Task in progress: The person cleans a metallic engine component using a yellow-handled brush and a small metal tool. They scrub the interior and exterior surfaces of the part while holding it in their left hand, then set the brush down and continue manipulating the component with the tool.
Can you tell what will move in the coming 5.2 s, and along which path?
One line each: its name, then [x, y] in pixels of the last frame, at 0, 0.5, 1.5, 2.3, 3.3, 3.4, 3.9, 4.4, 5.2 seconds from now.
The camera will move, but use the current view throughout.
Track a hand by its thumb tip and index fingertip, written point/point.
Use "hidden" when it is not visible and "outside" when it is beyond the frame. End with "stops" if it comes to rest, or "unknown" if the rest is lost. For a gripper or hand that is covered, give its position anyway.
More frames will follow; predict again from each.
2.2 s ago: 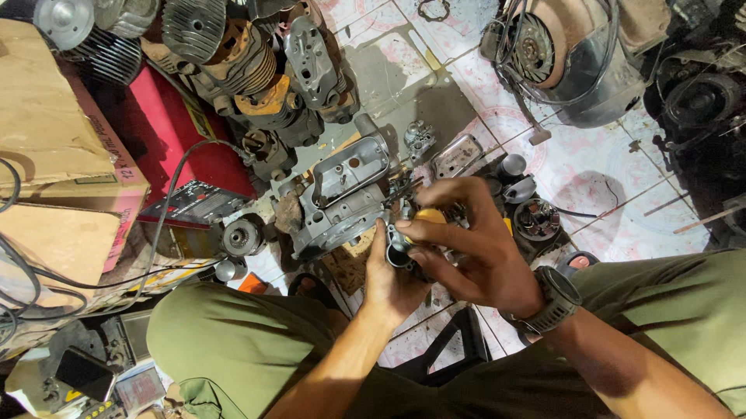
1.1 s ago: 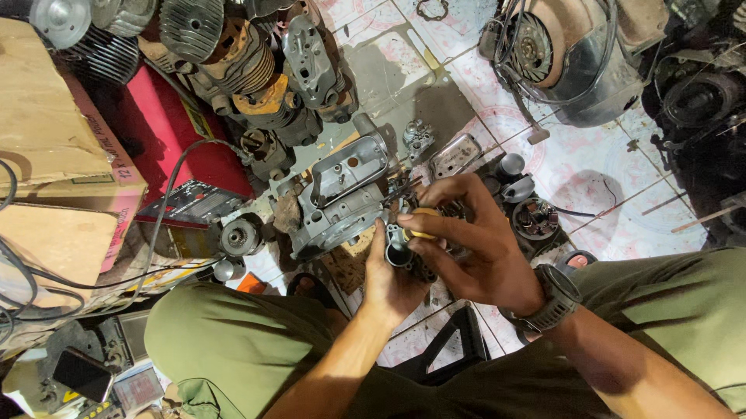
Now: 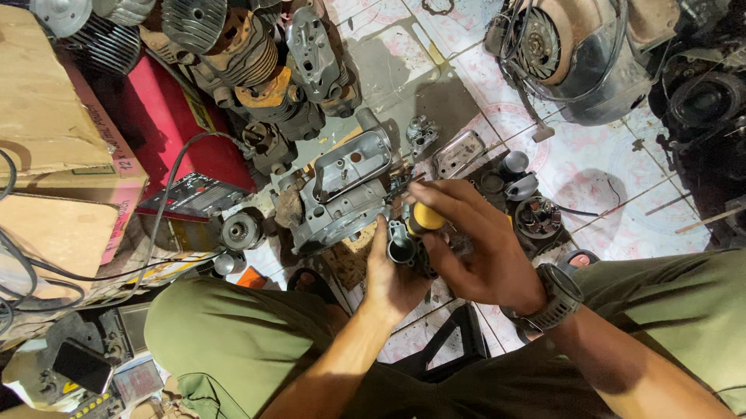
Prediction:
grey metal carburetor body: [403, 237] [403, 239] [402, 239] [403, 229] [398, 222] [399, 224] [411, 230] [416, 235] [410, 240]
yellow and black handled screwdriver: [425, 216] [419, 218] [424, 219] [448, 177] [476, 174] [489, 169] [521, 182] [513, 183] [478, 186]
left hand: [378, 214]/[426, 212] [379, 213]/[429, 213] [374, 215]/[425, 216] [354, 212]/[405, 205] [360, 206]/[393, 199] [362, 201]/[401, 193] [379, 198]/[418, 206] [386, 206]/[423, 207] [385, 215]/[400, 216]
right hand: [427, 236]/[416, 189] [405, 249]/[406, 196] [419, 237]/[409, 188] [471, 177]/[445, 173] [496, 170]/[473, 189] [504, 165]/[484, 184] [542, 168]/[513, 182] [492, 189]/[495, 192] [480, 195]/[483, 188]

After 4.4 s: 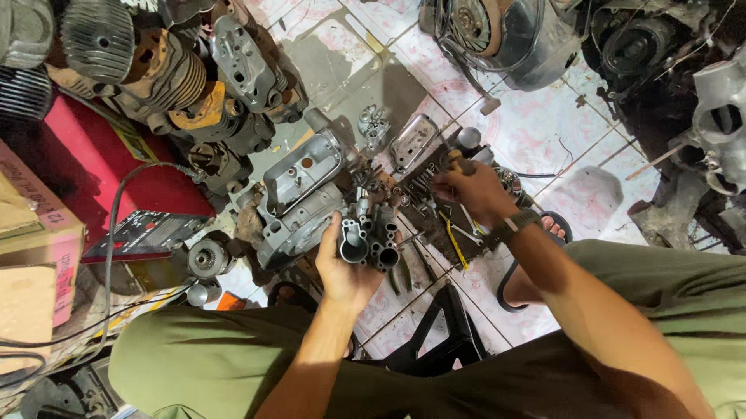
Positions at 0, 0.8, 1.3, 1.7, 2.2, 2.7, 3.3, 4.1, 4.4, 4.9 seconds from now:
grey metal carburetor body: [368, 236] [368, 240] [364, 242] [360, 239] [369, 239] [358, 238] [356, 240] [339, 241] [358, 253] [367, 256]
yellow and black handled screwdriver: [459, 164] [436, 169] [417, 186] [424, 165] [436, 127] [447, 226] [444, 236] [425, 204] [436, 201] [414, 214]
left hand: [332, 213]/[372, 206] [338, 220]/[353, 219] [334, 221]/[363, 211] [329, 218]/[359, 208] [326, 216]/[368, 207] [314, 220]/[365, 201] [311, 220]/[361, 195] [302, 248]/[347, 204] [335, 254]/[374, 219] [341, 248]/[368, 233]
right hand: [440, 174]/[445, 176] [440, 178]/[441, 170] [420, 194]/[424, 183] [428, 174]/[432, 168] [420, 139]/[434, 114] [456, 236]/[460, 211] [451, 246]/[455, 220] [429, 217]/[421, 190] [413, 216]/[414, 197] [389, 221]/[378, 203]

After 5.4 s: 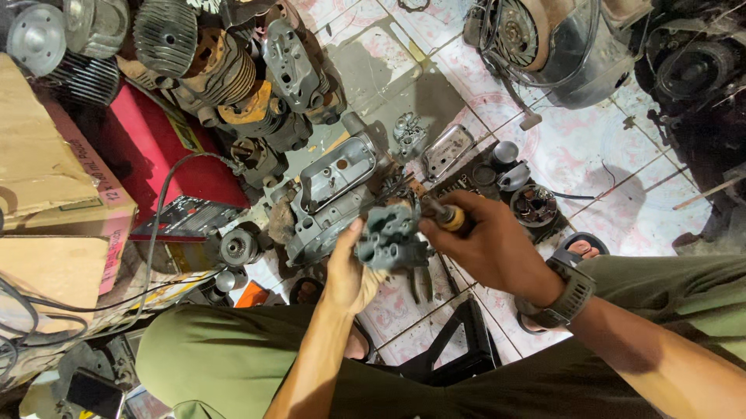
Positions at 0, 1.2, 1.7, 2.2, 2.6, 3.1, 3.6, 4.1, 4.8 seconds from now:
grey metal carburetor body: [392, 237] [364, 208] [361, 206] [359, 206] stops
yellow and black handled screwdriver: [450, 218] [408, 274] [407, 271] [410, 271] [412, 268] [407, 265] [408, 261] [421, 251] [418, 251]
left hand: [358, 214]/[399, 213] [323, 198]/[356, 184] [325, 201]/[341, 188] [325, 203]/[331, 198] [328, 203]/[332, 199] [327, 205]/[333, 205] [326, 203]/[331, 198] [315, 206]/[323, 193] [325, 209]/[326, 195]
right hand: [422, 226]/[424, 215] [398, 277]/[414, 306] [395, 276]/[408, 298] [397, 278]/[406, 289] [399, 278]/[400, 275] [399, 279]/[416, 276] [403, 269]/[408, 258] [412, 257]/[408, 247] [409, 251]/[413, 270]

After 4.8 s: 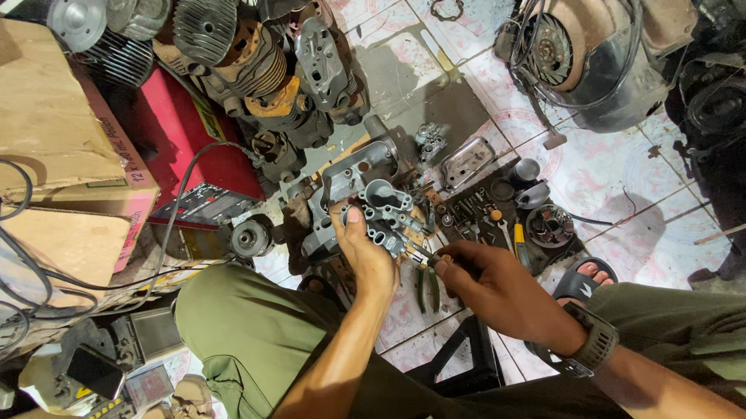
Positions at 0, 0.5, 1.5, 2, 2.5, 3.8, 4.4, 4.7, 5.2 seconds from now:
grey metal carburetor body: [384, 214] [385, 215] [386, 213] [382, 212] [380, 214] [409, 221] stops
yellow and black handled screwdriver: [446, 263] [445, 265] [446, 260] [440, 291] [439, 292] [449, 255] [442, 247] [439, 246] [434, 253]
left hand: [354, 211]/[355, 197] [351, 212]/[357, 201] [349, 211]/[358, 208] [344, 212]/[352, 194] [341, 218]/[352, 197] [368, 216]/[415, 213] [377, 219]/[432, 217] [378, 221]/[427, 206] [375, 219]/[431, 218]
right hand: [438, 262]/[439, 281] [434, 269]/[447, 281] [441, 260]/[439, 251] [434, 270]/[429, 312] [431, 267]/[428, 315] [438, 269]/[437, 228] [441, 261]/[441, 237] [447, 262]/[438, 224] [452, 273]/[436, 235]

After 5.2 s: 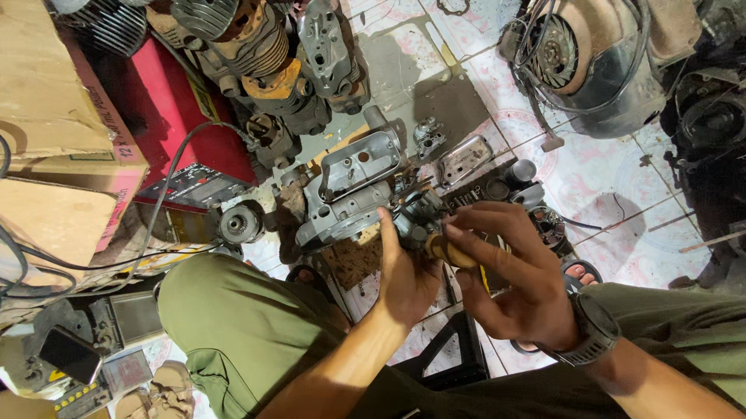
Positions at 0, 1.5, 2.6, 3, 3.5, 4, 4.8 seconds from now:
right hand: [466, 270]/[452, 230] [464, 271]/[450, 237] [469, 269]/[450, 233] [467, 272]/[447, 236] [461, 273]/[444, 237] stops

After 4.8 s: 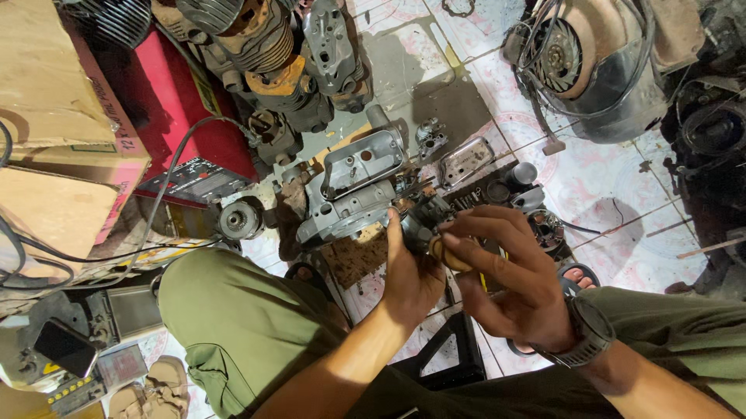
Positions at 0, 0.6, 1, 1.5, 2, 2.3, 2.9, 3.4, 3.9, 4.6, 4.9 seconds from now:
left hand: [389, 212]/[434, 212] [391, 211]/[437, 211] [390, 212]/[431, 214] [390, 213]/[433, 214] [392, 209]/[450, 210] [391, 213]/[429, 215] [394, 213]/[438, 216] [393, 214]/[436, 212] [392, 211]/[441, 215] [393, 211]/[441, 226] [393, 213]/[431, 212]
right hand: [466, 274]/[448, 240] [460, 268]/[453, 231] [462, 268]/[450, 238] [468, 274]/[451, 235] [454, 284]/[446, 243] [467, 271]/[446, 241] [462, 268]/[449, 234] [468, 272]/[450, 234] [456, 274]/[445, 242] [443, 284]/[445, 242] [463, 271]/[451, 234]

